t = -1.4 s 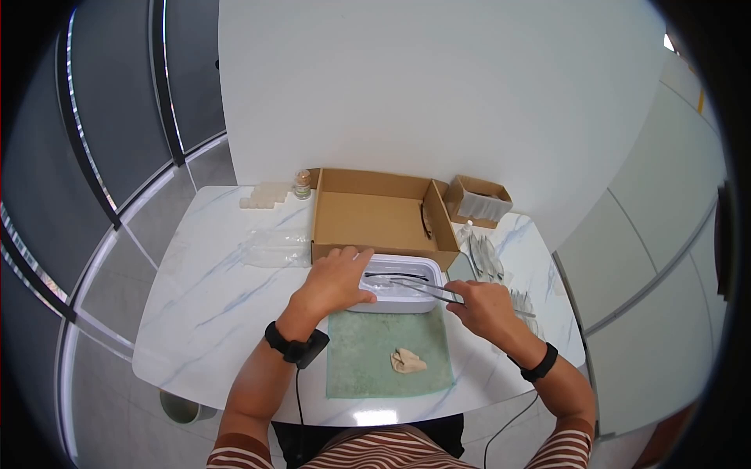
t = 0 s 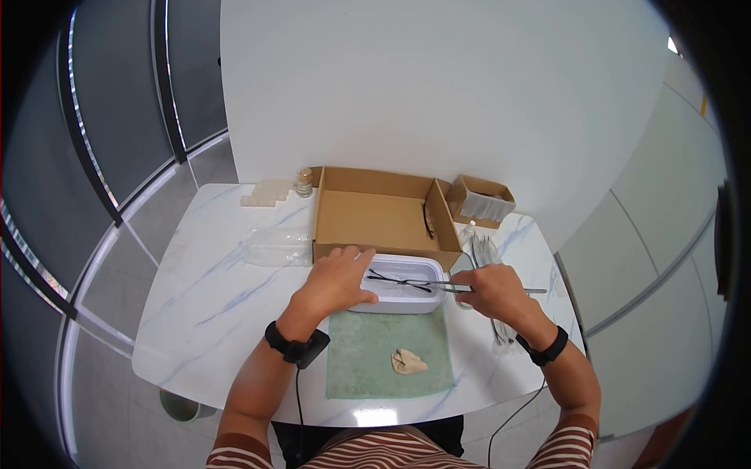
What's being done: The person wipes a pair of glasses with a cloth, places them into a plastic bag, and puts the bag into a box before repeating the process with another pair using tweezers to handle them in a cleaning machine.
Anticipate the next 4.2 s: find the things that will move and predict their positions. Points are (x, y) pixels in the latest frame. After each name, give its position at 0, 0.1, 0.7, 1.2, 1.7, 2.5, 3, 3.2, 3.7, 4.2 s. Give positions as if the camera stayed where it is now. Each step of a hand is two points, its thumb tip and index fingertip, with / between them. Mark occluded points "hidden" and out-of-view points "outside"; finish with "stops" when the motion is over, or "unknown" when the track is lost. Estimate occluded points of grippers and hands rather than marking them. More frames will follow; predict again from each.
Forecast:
black-armed rimless glasses: (399, 283) (398, 281) (400, 281) (395, 289) (396, 283) (401, 286) (414, 262) (415, 261) (408, 283) (413, 286)
right hand: (460, 298)/(456, 283) (460, 299)/(456, 282) (469, 295)/(465, 277) (463, 300)/(455, 285) (463, 295)/(456, 280) (463, 297)/(455, 284) (472, 289)/(469, 272) (470, 290)/(468, 273) (461, 292)/(455, 278) (467, 295)/(459, 280)

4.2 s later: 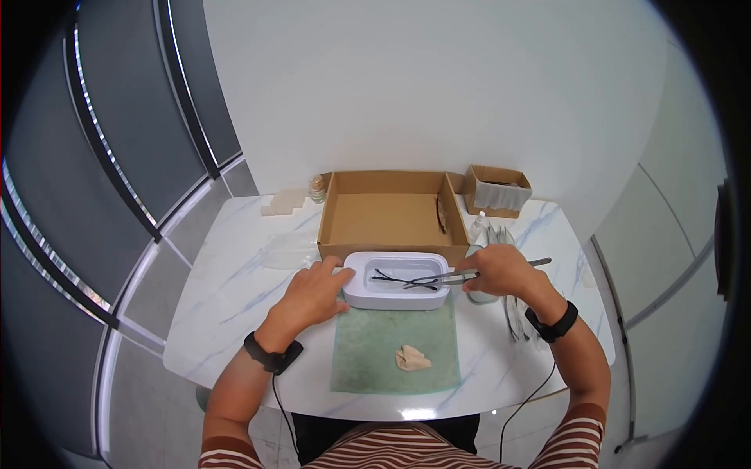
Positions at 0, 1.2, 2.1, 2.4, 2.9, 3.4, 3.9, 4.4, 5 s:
black-armed rimless glasses: (405, 281) (410, 243) (401, 256) (395, 265) (388, 328) stops
long metal tweezers: (472, 274) (483, 265) (462, 285) (467, 288) (454, 330) (482, 316) (491, 298) (483, 296) (487, 304)
left hand: (344, 307)/(350, 274) (349, 305)/(350, 275) (344, 257)/(343, 257) (333, 254)/(333, 256) (347, 277)/(345, 276) (358, 251)/(357, 252) (395, 252)/(394, 254) (384, 248)/(384, 249) (370, 298)/(368, 298)
right hand: (469, 289)/(461, 274) (475, 274)/(475, 258) (459, 295)/(458, 282) (469, 301)/(468, 280) (458, 341)/(450, 325) (485, 331)/(480, 304) (484, 311)/(495, 295) (479, 304)/(489, 298) (420, 363)/(418, 351)

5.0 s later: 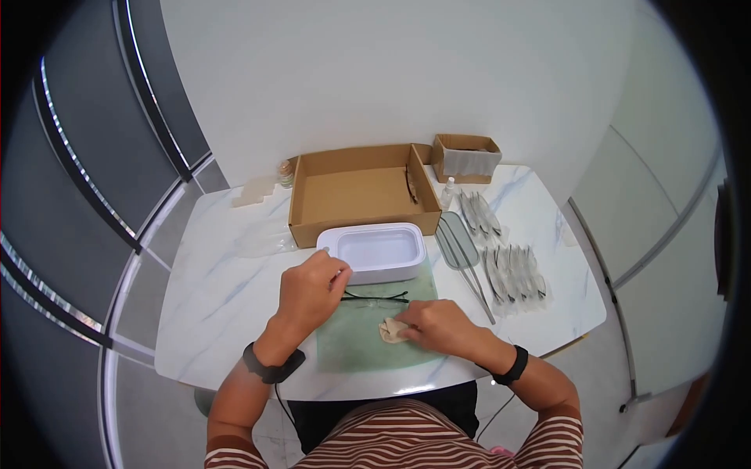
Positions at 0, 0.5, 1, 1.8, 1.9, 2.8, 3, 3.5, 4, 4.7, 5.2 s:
black-armed rimless glasses: (374, 300) (367, 298) (380, 318) (378, 315) (378, 316) (385, 318) (393, 311) (384, 322) (386, 323) (385, 327) (401, 322)
small beige wiping cloth: (393, 331) (388, 301) (403, 288) (382, 314) (381, 316) (369, 332) (364, 335) (386, 334) (394, 317) (395, 320) (417, 290)
left hand: (344, 271)/(342, 271) (354, 305)/(349, 298) (365, 322)/(365, 318) (375, 320)/(367, 318) (373, 322)/(364, 321) (362, 307)/(361, 318) (375, 305)/(367, 307) (372, 319)/(369, 317) (371, 331)/(371, 329) (367, 331)/(366, 329) (377, 339)/(372, 335)
right hand: (405, 333)/(400, 322) (398, 309)/(395, 297) (409, 297)/(409, 284) (388, 320)/(388, 313) (388, 322)/(386, 314) (383, 337)/(377, 332) (379, 342)/(369, 335) (399, 338)/(389, 328) (402, 319)/(400, 314) (400, 322)/(401, 316) (414, 298)/(413, 289)

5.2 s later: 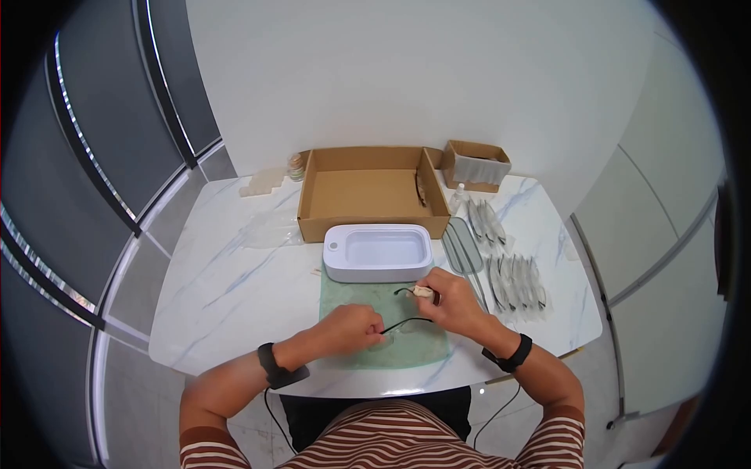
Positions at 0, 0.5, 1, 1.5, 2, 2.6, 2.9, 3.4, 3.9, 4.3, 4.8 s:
black-armed rimless glasses: (405, 322) (415, 314) (424, 305) (425, 300) (424, 300) (423, 299) (443, 291) (425, 298) (404, 306) (397, 312) (399, 312)
small beige wiping cloth: (422, 292) (454, 272) (455, 271) (457, 289) (429, 290) (506, 247) (437, 308) (463, 270) (428, 304) (406, 297) (402, 300)
left hand: (380, 339)/(374, 334) (389, 315)/(389, 313) (402, 323)/(410, 309) (407, 317)/(409, 313) (409, 321)/(409, 319) (407, 312)/(408, 307) (423, 310)/(415, 305) (404, 319)/(406, 311) (381, 331)/(383, 326) (379, 341)/(379, 337) (381, 340)/(379, 335)
right hand: (420, 300)/(419, 291) (448, 275)/(445, 277) (450, 273)/(445, 273) (456, 297)/(460, 285) (437, 298)/(437, 290) (508, 257)/(511, 246) (448, 305)/(440, 296) (477, 268)/(461, 258) (436, 306)/(437, 298) (420, 307)/(414, 301) (415, 313)/(404, 307)

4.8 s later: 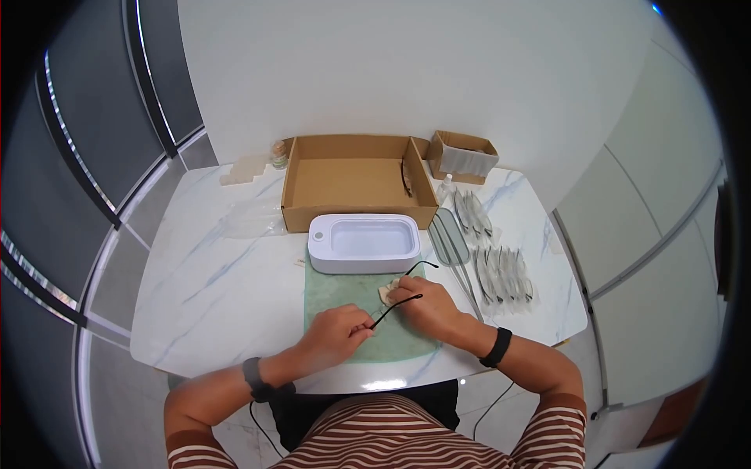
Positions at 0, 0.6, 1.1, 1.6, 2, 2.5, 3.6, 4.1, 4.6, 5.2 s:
black-armed rimless glasses: (387, 304) (388, 304) (389, 300) (369, 298) (357, 297) (360, 293) (387, 272) (388, 274) (383, 294) (366, 169)
small beige wiping cloth: (390, 292) (377, 314) (420, 314) (401, 320) (394, 322) (396, 318) (374, 289) (377, 281) (403, 253) (381, 308)
left hand: (369, 333)/(367, 328) (370, 326)/(367, 318) (380, 337)/(376, 331) (327, 312)/(340, 291) (329, 298)/(332, 293) (349, 303)/(345, 298) (383, 283)/(388, 292) (384, 293)/(388, 300) (379, 295)/(384, 303) (364, 172)/(357, 175)
right hand: (403, 305)/(392, 299) (382, 330)/(379, 327) (429, 316)/(424, 295) (409, 322)/(403, 281) (398, 322)/(384, 282) (400, 321)/(386, 291) (393, 311)/(385, 299) (402, 291)/(395, 281) (423, 266)/(421, 256) (395, 309)/(391, 306)

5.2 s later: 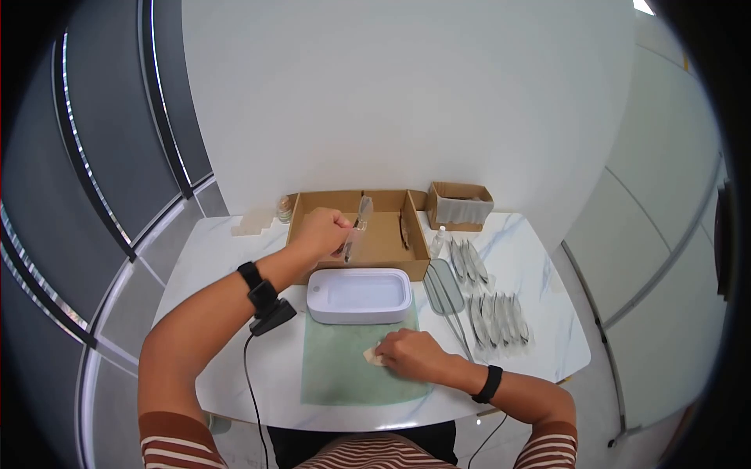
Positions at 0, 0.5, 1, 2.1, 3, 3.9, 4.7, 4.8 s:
black-armed rimless glasses: (357, 229) (388, 224) (393, 241) (395, 231) stops
glasses in a clear plastic sleeve: (478, 260) (478, 260) (478, 260) (478, 260) (502, 242) (361, 316) (380, 330) (380, 331)
left hand: (356, 231)/(349, 234) (382, 229)/(380, 233) (399, 231)/(392, 237) (434, 180)/(428, 182) (484, 251)/(485, 253) (350, 324)/(350, 318) (376, 336)/(378, 324) (375, 335)/(377, 327)
right hand: (386, 357)/(383, 353) (429, 219)/(427, 219) (409, 223)/(407, 222) (491, 207)/(491, 210) (512, 233)/(511, 236) (368, 315)/(366, 314) (383, 331)/(392, 330) (382, 331)/(391, 331)

